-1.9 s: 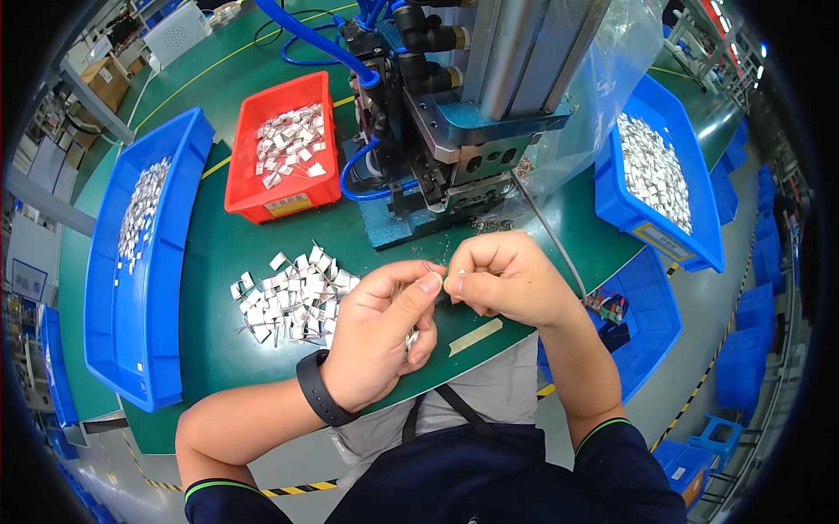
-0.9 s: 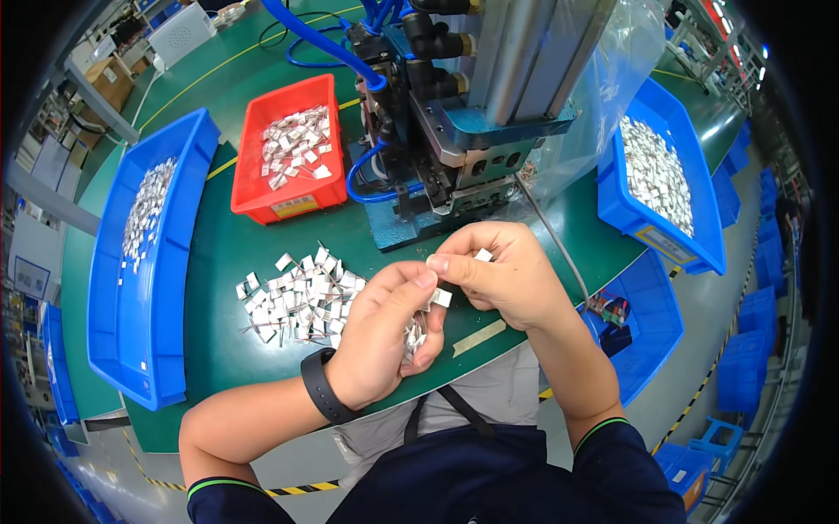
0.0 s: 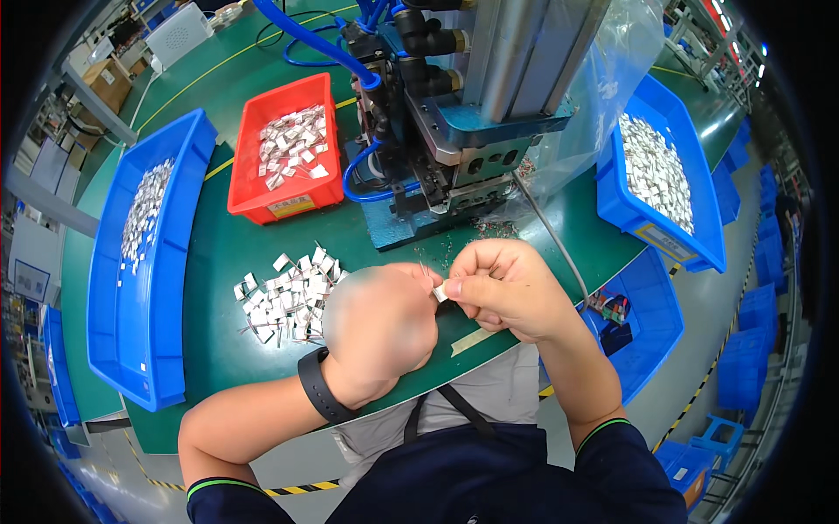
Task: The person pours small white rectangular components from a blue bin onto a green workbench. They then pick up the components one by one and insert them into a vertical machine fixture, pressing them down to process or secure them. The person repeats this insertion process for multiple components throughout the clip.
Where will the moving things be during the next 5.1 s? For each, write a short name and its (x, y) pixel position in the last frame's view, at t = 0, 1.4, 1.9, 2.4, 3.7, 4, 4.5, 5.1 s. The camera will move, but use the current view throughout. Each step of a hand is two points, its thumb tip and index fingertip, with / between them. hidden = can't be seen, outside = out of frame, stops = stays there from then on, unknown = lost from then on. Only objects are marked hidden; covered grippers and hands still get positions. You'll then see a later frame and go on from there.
white wired component: (442, 292) (486, 205) (470, 246) hidden hidden hidden hidden hidden
white wired component: hidden hidden hidden hidden (475, 217) (473, 205) (473, 205) (466, 244)
right hand: (453, 282)/(456, 290) (495, 200)/(502, 219) (480, 240)/(486, 254) (447, 283)/(452, 294) (486, 212)/(483, 230) (483, 201)/(480, 221) (485, 199)/(481, 222) (475, 236)/(471, 243)

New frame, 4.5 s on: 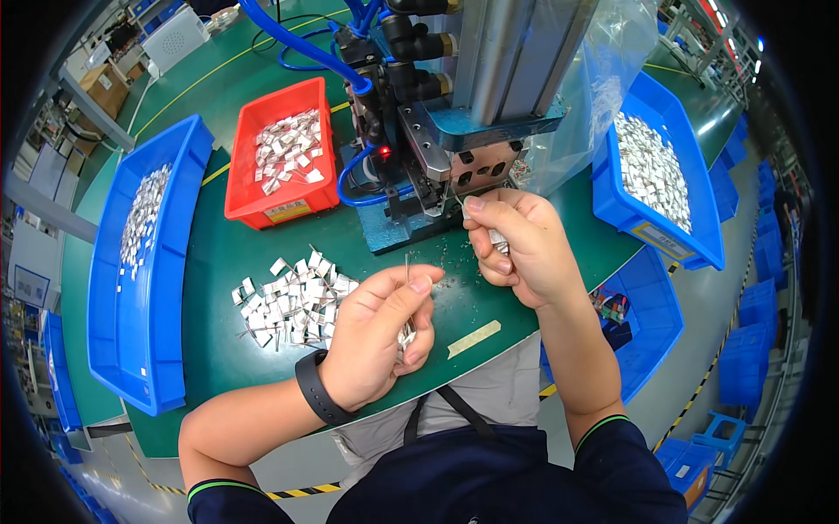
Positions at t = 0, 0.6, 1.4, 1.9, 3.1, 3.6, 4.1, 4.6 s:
white wired component: (467, 207) (460, 247) hidden hidden hidden hidden hidden hidden
white wired component: hidden (423, 285) (436, 291) (479, 208) hidden hidden hidden hidden
white wired component: hidden hidden hidden hidden hidden (409, 306) (418, 305) (437, 278)
left hand: (415, 279)/(438, 277) (399, 264)/(437, 261) (407, 268)/(442, 262) (411, 273)/(445, 277) (413, 277)/(439, 267) (392, 262)/(434, 259) (400, 260)/(444, 282) (418, 281)/(429, 280)
right hand: (478, 201)/(475, 224) (468, 238)/(465, 245) (448, 277)/(456, 290) (492, 201)/(501, 220) (441, 272)/(450, 285) (428, 288)/(431, 292) (422, 278)/(426, 286) (446, 262)/(449, 269)

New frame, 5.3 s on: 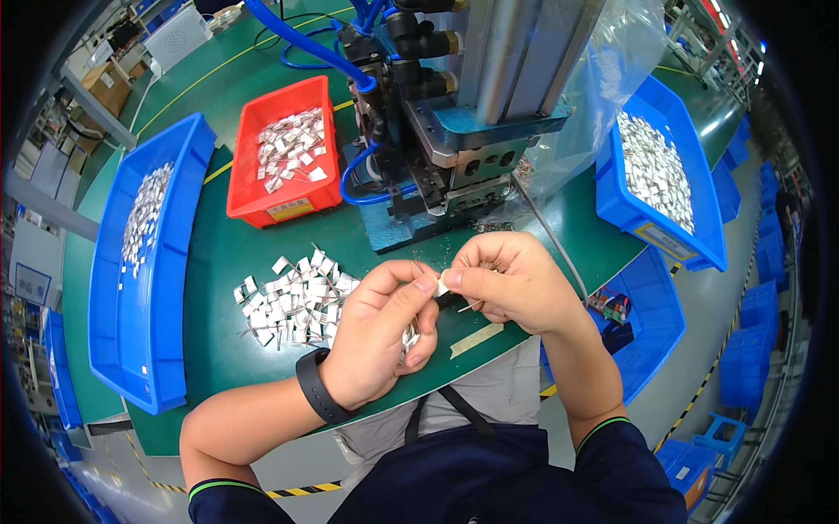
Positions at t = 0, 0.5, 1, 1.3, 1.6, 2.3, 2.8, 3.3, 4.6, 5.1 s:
white wired component: (443, 283) (483, 210) (481, 207) (469, 226) (448, 285) hidden hidden hidden hidden hidden
white wired component: hidden hidden hidden hidden hidden hidden (446, 301) (459, 300) (473, 207) (448, 281)
left hand: (419, 278)/(437, 275) (422, 281)/(439, 281) (422, 283)/(440, 282) (423, 284)/(439, 282) (425, 285)/(441, 276) (424, 282)/(433, 281) (424, 285)/(432, 285) (405, 270)/(418, 279) (410, 274)/(414, 283) (419, 278)/(435, 268)
right hand: (453, 273)/(462, 285) (496, 202)/(502, 220) (496, 199)/(498, 217) (485, 222)/(488, 236) (460, 275)/(470, 286) (452, 289)/(455, 302) (452, 309)/(458, 315) (468, 291)/(471, 301) (481, 204)/(484, 224) (453, 272)/(465, 285)

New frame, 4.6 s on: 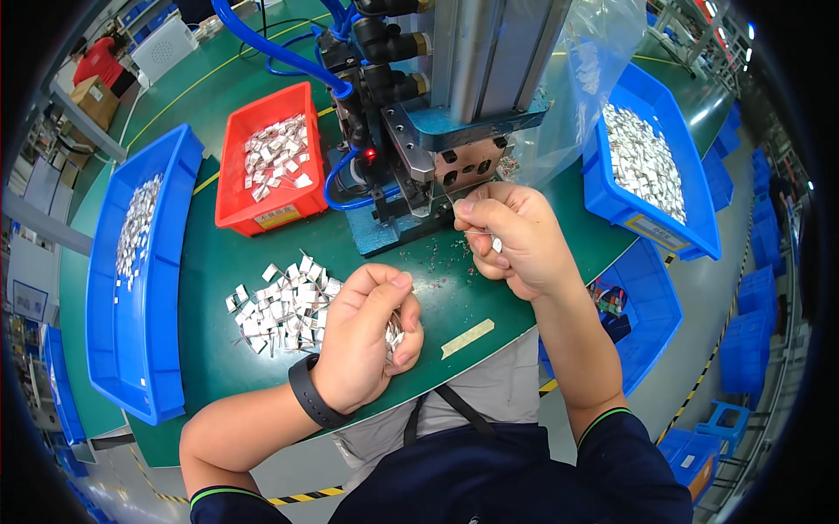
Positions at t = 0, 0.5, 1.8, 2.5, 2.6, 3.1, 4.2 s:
white wired component: (458, 207) (436, 282) hidden hidden hidden hidden hidden
white wired component: hidden hidden hidden (429, 310) (428, 316) (469, 218) (454, 233)
left hand: (397, 277)/(402, 286) (406, 280)/(422, 270) (404, 268)/(423, 267) (406, 284)/(413, 289) stops
right hand: (465, 204)/(470, 224) (440, 273)/(453, 286) (414, 307)/(422, 298) (431, 299)/(434, 305) (434, 304)/(437, 314) (483, 211)/(483, 230) (467, 224)/(466, 240)

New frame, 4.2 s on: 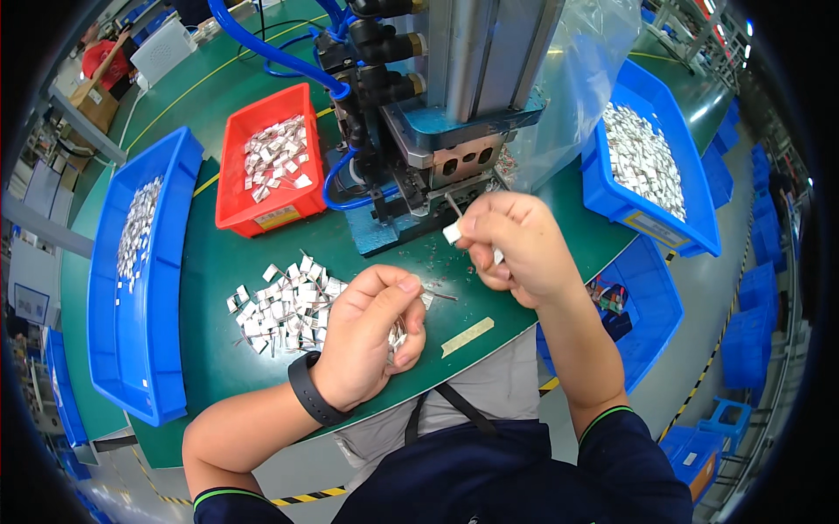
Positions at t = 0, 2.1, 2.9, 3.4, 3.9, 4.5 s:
white wired component: hidden hidden hidden (417, 280) (433, 284) (439, 265)
left hand: (403, 281)/(412, 288) (382, 271)/(391, 285) (391, 270)/(429, 276) (401, 269)/(424, 288) (418, 289)/(429, 291) (406, 280)/(415, 280)
right hand: (465, 222)/(465, 239) (571, 209)/(578, 155) (415, 342)/(390, 326) (429, 275)/(417, 265) (435, 262)/(431, 266) (449, 255)/(451, 272)

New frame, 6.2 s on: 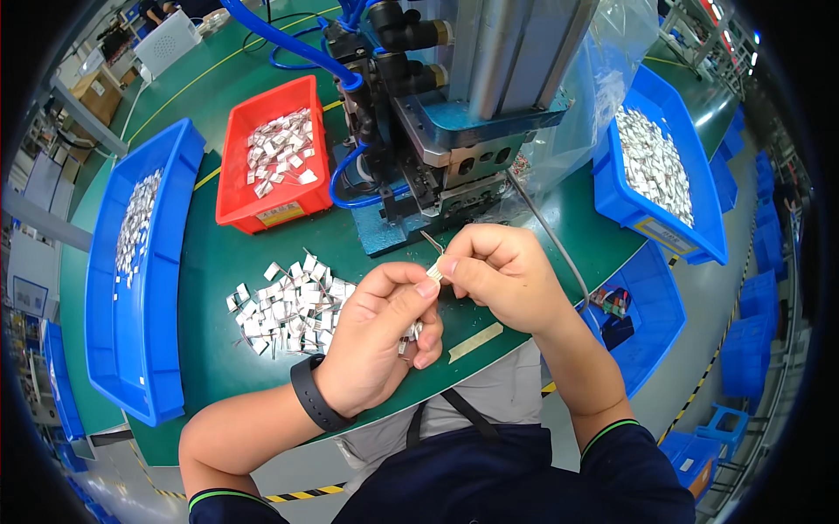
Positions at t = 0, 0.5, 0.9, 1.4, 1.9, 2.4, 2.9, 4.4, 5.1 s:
white wired component: hidden (439, 306) (452, 297) (468, 286) (449, 319) (462, 231) (454, 221) hidden hidden
right hand: (448, 265)/(450, 278) (444, 293)/(454, 307) (441, 296)/(447, 304) (462, 270)/(469, 291) (455, 311)/(452, 322) (471, 218)/(463, 243) (466, 208)/(456, 237) (425, 301)/(421, 303) (441, 284)/(451, 293)

